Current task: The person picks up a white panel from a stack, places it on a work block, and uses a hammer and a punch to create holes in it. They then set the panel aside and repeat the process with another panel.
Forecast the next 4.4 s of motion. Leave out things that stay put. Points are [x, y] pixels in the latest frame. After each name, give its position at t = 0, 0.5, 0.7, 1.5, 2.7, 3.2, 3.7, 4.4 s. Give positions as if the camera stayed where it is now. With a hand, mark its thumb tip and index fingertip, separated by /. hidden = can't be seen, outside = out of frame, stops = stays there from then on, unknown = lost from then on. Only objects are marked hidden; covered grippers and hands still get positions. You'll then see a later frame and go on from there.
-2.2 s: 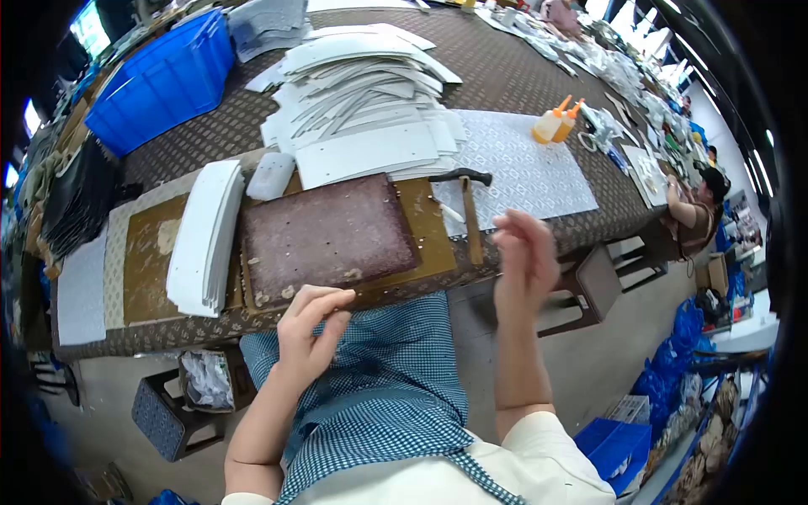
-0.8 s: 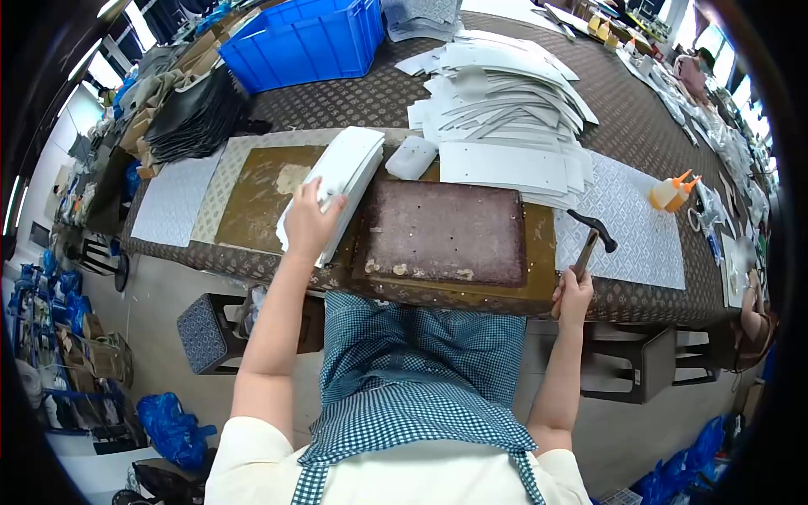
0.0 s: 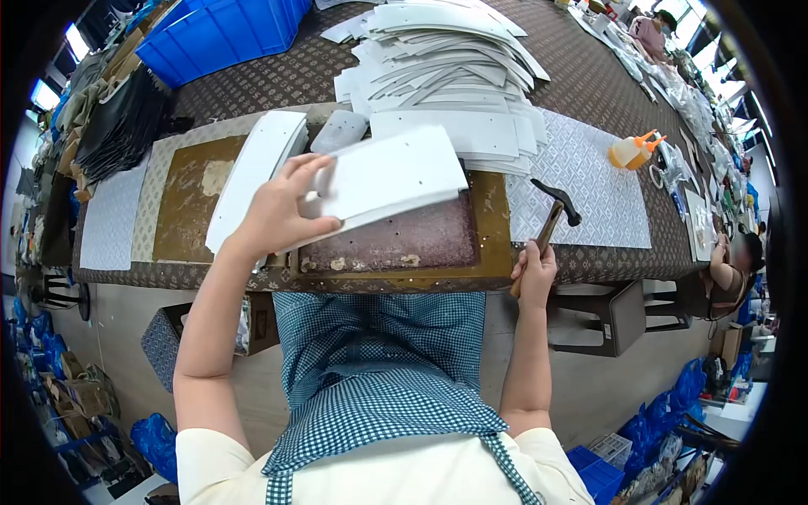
wooden-handled hammer: [547, 229] [522, 235] [462, 207] [425, 198] [319, 28] [397, 195] [405, 205] [390, 214]
small white hole punch: [308, 214] [349, 220] [304, 188] [306, 191] [317, 188] [316, 188] [305, 212] [314, 225]
thin bunch of white panels: [383, 179] [381, 217] stops
left hand: [333, 225]/[328, 159] [365, 240]/[363, 191] [311, 193]/[315, 177] [315, 196]/[312, 188] [322, 196]/[317, 189] [320, 196]/[320, 187] [314, 215]/[312, 211] [323, 231]/[320, 223]
right hand: [531, 241]/[529, 243] [498, 262]/[503, 251] [436, 233]/[433, 235] [406, 213]/[405, 216] [292, 107]/[311, 104] [383, 210]/[382, 220] [393, 217]/[388, 223] [379, 239]/[385, 245]

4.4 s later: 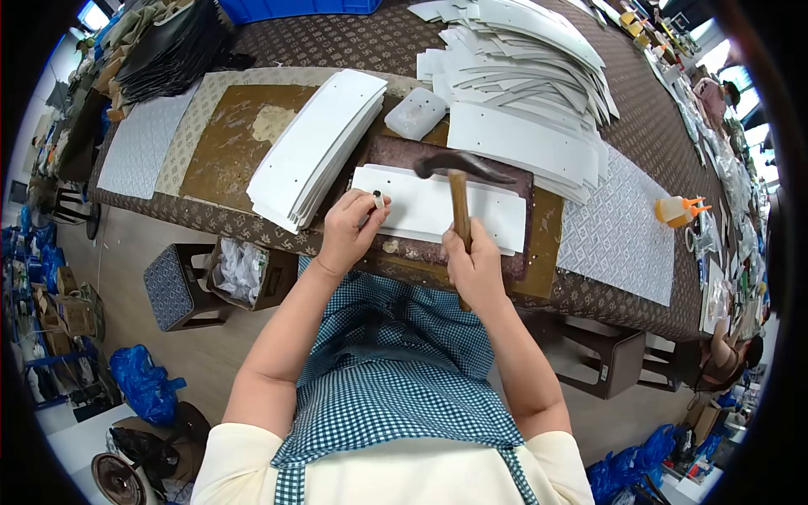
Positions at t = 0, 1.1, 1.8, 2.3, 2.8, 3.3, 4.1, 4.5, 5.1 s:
wooden-handled hammer: [461, 211] [503, 221] [543, 235] [543, 235] [708, 211] [714, 203] [550, 247] stops
small white hole punch: [379, 201] [381, 200] [446, 178] [500, 183] [510, 189] [511, 188] [508, 189] [497, 174] [494, 217]
left hand: [386, 209]/[386, 201] [384, 213]/[384, 203] [454, 187]/[451, 180] [506, 194]/[506, 185] [509, 199]/[507, 194] [508, 199]/[505, 194] [507, 200]/[506, 193] [506, 189]/[494, 190] [498, 229]/[500, 219]
right hand: [446, 234]/[449, 241] [489, 253]/[491, 261] [530, 241]/[521, 242] [530, 241]/[520, 239] [666, 223]/[652, 212] [695, 218]/[676, 211] [539, 249]/[530, 251] stops

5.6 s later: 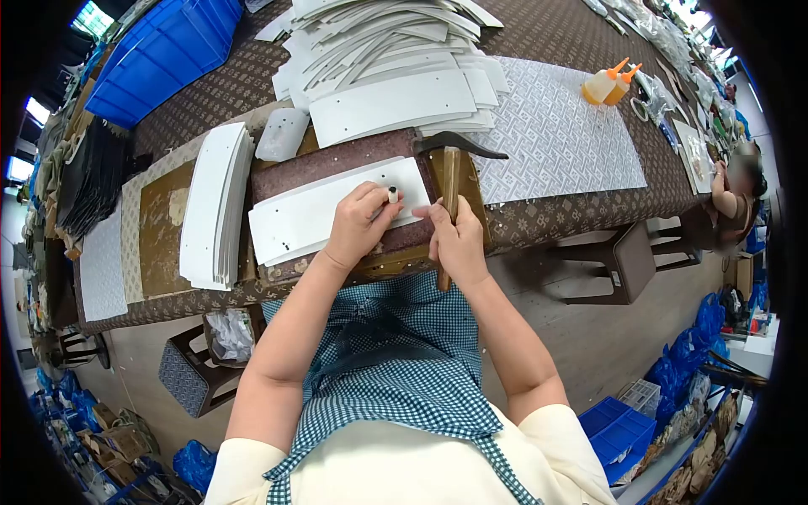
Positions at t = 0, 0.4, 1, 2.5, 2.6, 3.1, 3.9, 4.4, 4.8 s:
wooden-handled hammer: [451, 191] [559, 155] [455, 218] [466, 185] [463, 184] [453, 186] [417, 201] stops
small white hole punch: [393, 196] [396, 193] [395, 198] [214, 267] [218, 253] [258, 240] [325, 253] [326, 254] [328, 258]
thin bunch of white panels: [340, 208] [340, 208] [340, 208] [342, 200] [335, 176] [331, 176] [384, 179] stops
left hand: [399, 207]/[396, 198] [397, 204]/[396, 196] [398, 206]/[391, 200] [231, 240]/[223, 241] [233, 227]/[228, 231] [277, 226]/[273, 219] [354, 244]/[344, 230] [356, 246]/[352, 241] [369, 245]/[363, 238]
right hand: [435, 207]/[433, 213] [490, 219]/[491, 211] [455, 251]/[467, 248] [446, 189]/[438, 192] [451, 188]/[438, 192] [439, 191]/[437, 196] [384, 236]/[407, 228] [395, 232]/[409, 228] [395, 231]/[409, 226]

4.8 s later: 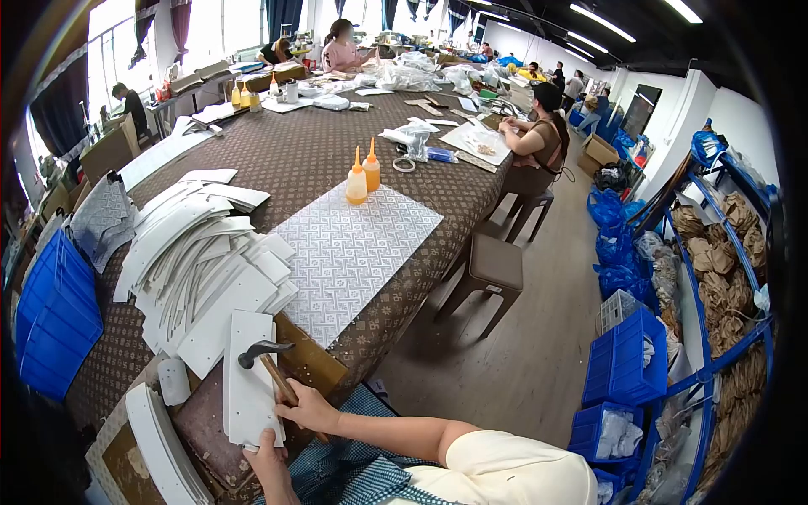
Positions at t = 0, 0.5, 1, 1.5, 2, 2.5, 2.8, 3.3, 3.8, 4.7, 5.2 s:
wooden-handled hammer: [278, 377] [272, 365] [277, 364] [276, 364] [282, 363] [275, 355] stops
small white hole punch: [250, 448] [247, 448] [238, 447] [229, 453] [229, 453] [213, 457] stops
thin bunch of white panels: [251, 379] [250, 378] [247, 379] [242, 386] [242, 387] [237, 392] stops
left hand: [266, 426]/[262, 424] [259, 428]/[256, 429] [252, 428]/[251, 424] [240, 436]/[240, 436] [240, 435]/[242, 437] [223, 442]/[220, 439] [214, 438]/[216, 438] stops
right hand: [276, 407]/[283, 399] [273, 388]/[280, 383] [273, 387]/[279, 384] [273, 386]/[279, 385] [275, 383]/[283, 384] [267, 371]/[274, 373] stops

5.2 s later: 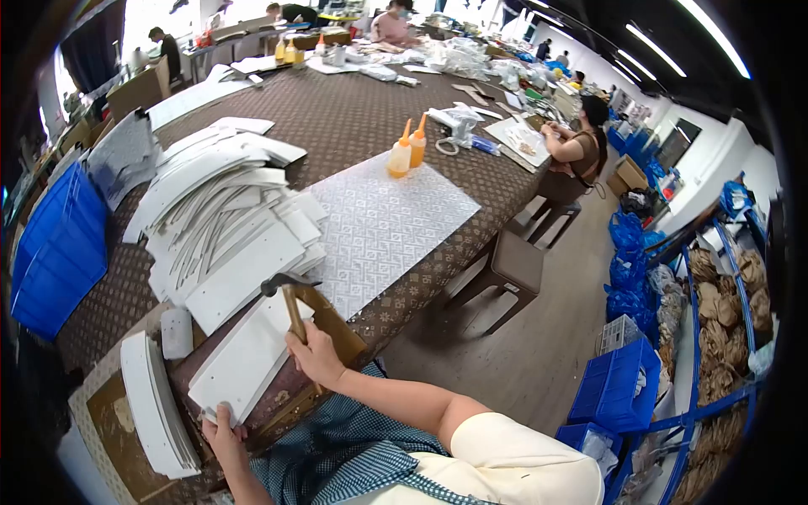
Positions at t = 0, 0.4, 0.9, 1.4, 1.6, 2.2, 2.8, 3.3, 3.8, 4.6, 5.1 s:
wooden-handled hammer: [295, 314] [312, 308] [316, 306] [351, 292] [342, 296] [348, 303] stops
small white hole punch: [208, 418] [199, 412] [202, 416] [202, 429] [206, 431] [244, 432] [248, 434] [226, 431] [232, 442] [196, 435] [199, 433]
thin bunch of white panels: [249, 357] [259, 340] [251, 346] [244, 355] [251, 354] [277, 350] [259, 349] [246, 357] [246, 365] [271, 363] [211, 153]
left hand: [217, 402]/[219, 405] [205, 394]/[210, 389] [208, 398]/[214, 402] [206, 412]/[212, 413] [211, 413]/[217, 412] [253, 414]/[246, 402] [254, 413]/[257, 408] [233, 412]/[229, 405] [235, 422]/[228, 414] [192, 414]/[197, 406] [198, 416]/[203, 409]
right hand: [287, 333]/[293, 336] [291, 331]/[292, 334] [294, 327]/[295, 331] [344, 310]/[350, 297] [327, 317]/[326, 301] [271, 400]/[270, 395] [275, 397]/[278, 391] [276, 411]/[278, 409] [268, 386]/[264, 380] [277, 357]/[268, 357] [205, 152]/[203, 156]

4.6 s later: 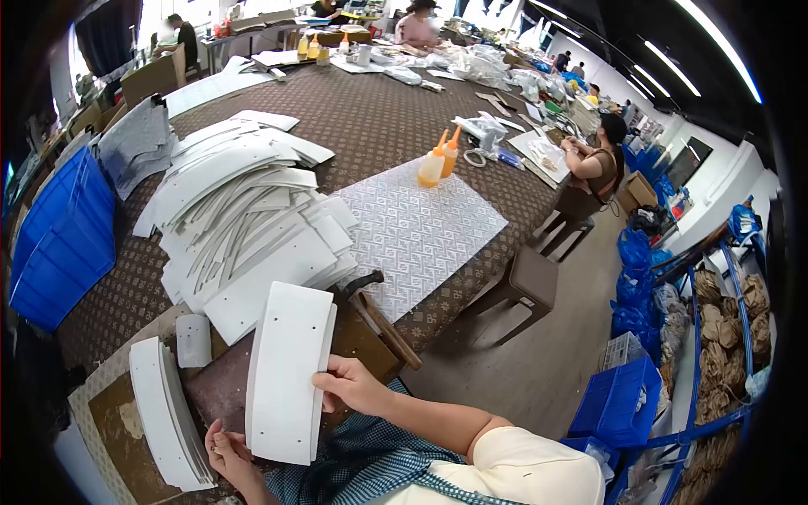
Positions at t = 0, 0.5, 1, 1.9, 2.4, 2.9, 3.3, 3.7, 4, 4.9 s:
wooden-handled hammer: [377, 317] [376, 315] [375, 312] [372, 312] [336, 340] [330, 341] [330, 340] [386, 329] [364, 342] [300, 356]
small white hole punch: [217, 451] [222, 451] [222, 448] [179, 464] hidden hidden hidden hidden [250, 413] [198, 412]
thin bunch of white panels: [289, 371] [233, 147] [223, 158] stops
thin bunch of white panels: [158, 417] [158, 417] [158, 417] [158, 417] [152, 396] [140, 395] [119, 383] [248, 370] [266, 391] [261, 397]
left hand: [213, 430]/[217, 420] [221, 433]/[225, 424] [218, 427]/[226, 421] [177, 444]/[162, 432] [174, 431]/[140, 421] [150, 425]/[130, 418] [139, 420]/[116, 398] [241, 423]/[203, 377] [269, 427]/[244, 386] [205, 409]/[201, 406]
right hand: [315, 376]/[304, 375] [240, 148]/[236, 153] [364, 309]/[373, 298] [372, 337]/[369, 317] [330, 365]/[334, 363] [325, 362]/[329, 362] [325, 361]/[329, 359] [370, 360]/[371, 360] [355, 377]/[354, 376] [288, 381]/[294, 383]

